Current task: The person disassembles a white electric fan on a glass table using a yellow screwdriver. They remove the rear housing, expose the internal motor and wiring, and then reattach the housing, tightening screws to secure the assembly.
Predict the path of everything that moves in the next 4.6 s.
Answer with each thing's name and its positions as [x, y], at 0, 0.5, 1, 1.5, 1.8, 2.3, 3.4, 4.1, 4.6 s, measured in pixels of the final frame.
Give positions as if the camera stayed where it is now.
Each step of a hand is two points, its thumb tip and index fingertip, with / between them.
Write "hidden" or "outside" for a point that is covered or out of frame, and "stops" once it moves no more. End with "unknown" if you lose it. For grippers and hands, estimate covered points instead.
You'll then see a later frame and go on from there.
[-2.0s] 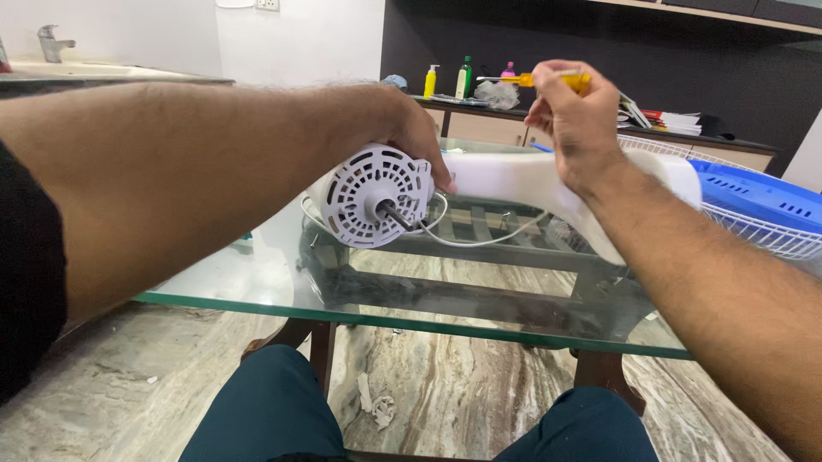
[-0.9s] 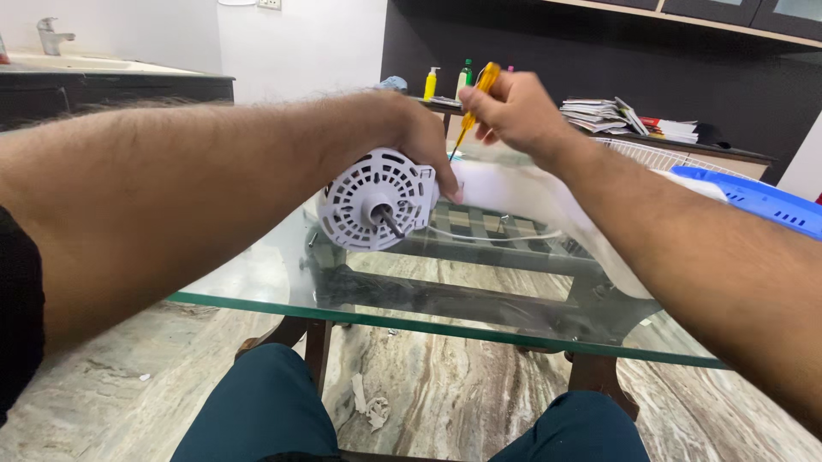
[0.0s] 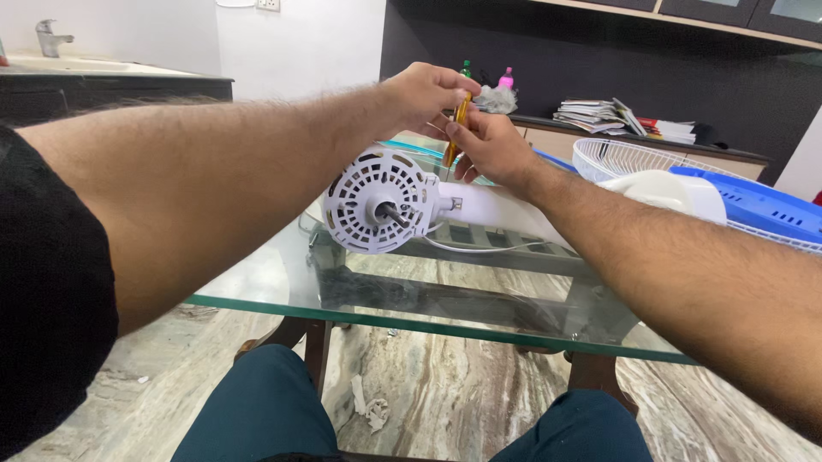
left hand: [463, 94]/[475, 93] [464, 93]/[461, 96] [463, 88]/[469, 92] [467, 93]/[459, 108] [469, 96]/[452, 115] [461, 85]/[464, 97] [463, 82]/[456, 96] [456, 83]/[450, 102] [467, 96]/[439, 102]
right hand: [452, 123]/[448, 144] [437, 133]/[445, 158] [438, 119]/[442, 141] [441, 120]/[440, 154] [435, 128]/[439, 163] [438, 126]/[442, 161] [440, 120]/[443, 151] [440, 127]/[437, 161] [433, 131]/[445, 152]

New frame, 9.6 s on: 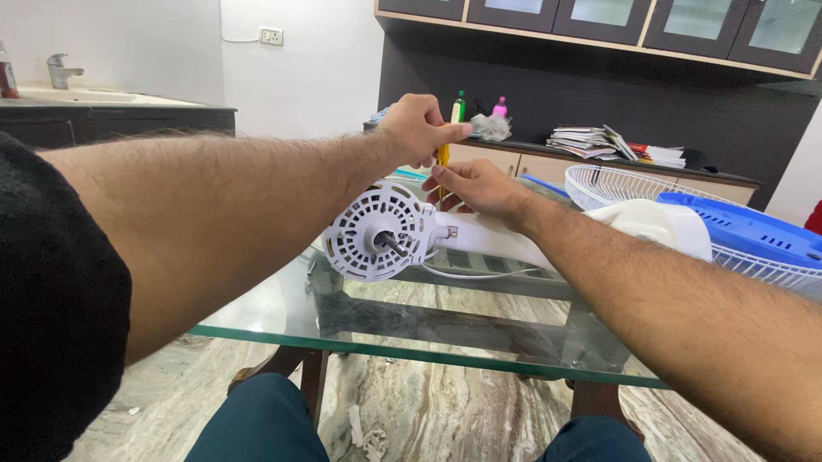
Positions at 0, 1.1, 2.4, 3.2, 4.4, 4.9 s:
yellow screwdriver: [442, 160] [424, 157] [435, 118] [442, 119] [449, 135] [444, 162]
white electric fan body with motor: [488, 237] [492, 236] [488, 183] [487, 184] [487, 205] [489, 230]
left hand: [463, 126]/[437, 135] [424, 101]/[418, 122] [441, 49]/[432, 66] [457, 55]/[450, 71] [466, 82]/[462, 98] [461, 121]/[455, 139]
right hand: [436, 165]/[427, 191] [460, 232]/[463, 231] [463, 209]/[466, 165] [465, 210]/[469, 170] [465, 222]/[465, 188] [465, 240]/[460, 216]

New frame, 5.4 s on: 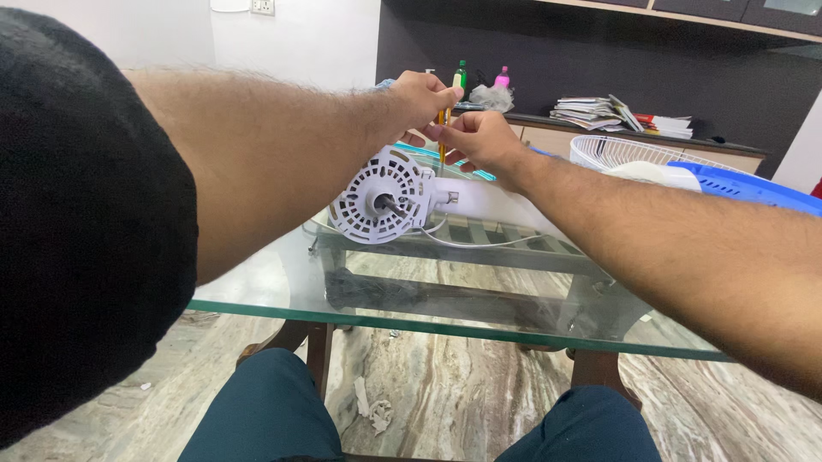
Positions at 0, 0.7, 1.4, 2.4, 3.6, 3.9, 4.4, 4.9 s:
right hand: [430, 131]/[444, 146] [439, 130]/[436, 151] [437, 129]/[430, 155] [438, 126]/[427, 158] [437, 124]/[426, 150] [440, 126]/[427, 153] [440, 124]/[429, 157] [441, 127]/[430, 162]

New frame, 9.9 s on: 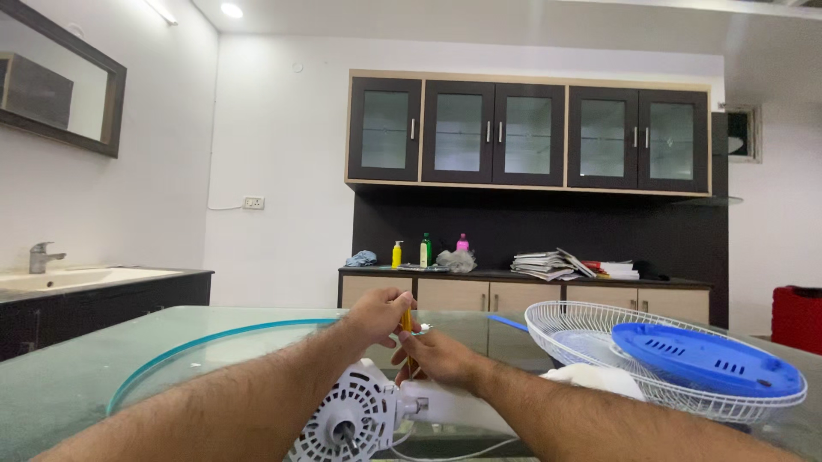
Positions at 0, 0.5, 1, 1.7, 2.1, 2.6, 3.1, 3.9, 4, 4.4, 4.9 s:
right hand: [404, 326]/[396, 362] [404, 326]/[397, 361] [402, 318]/[394, 351] [401, 335]/[397, 362] stops

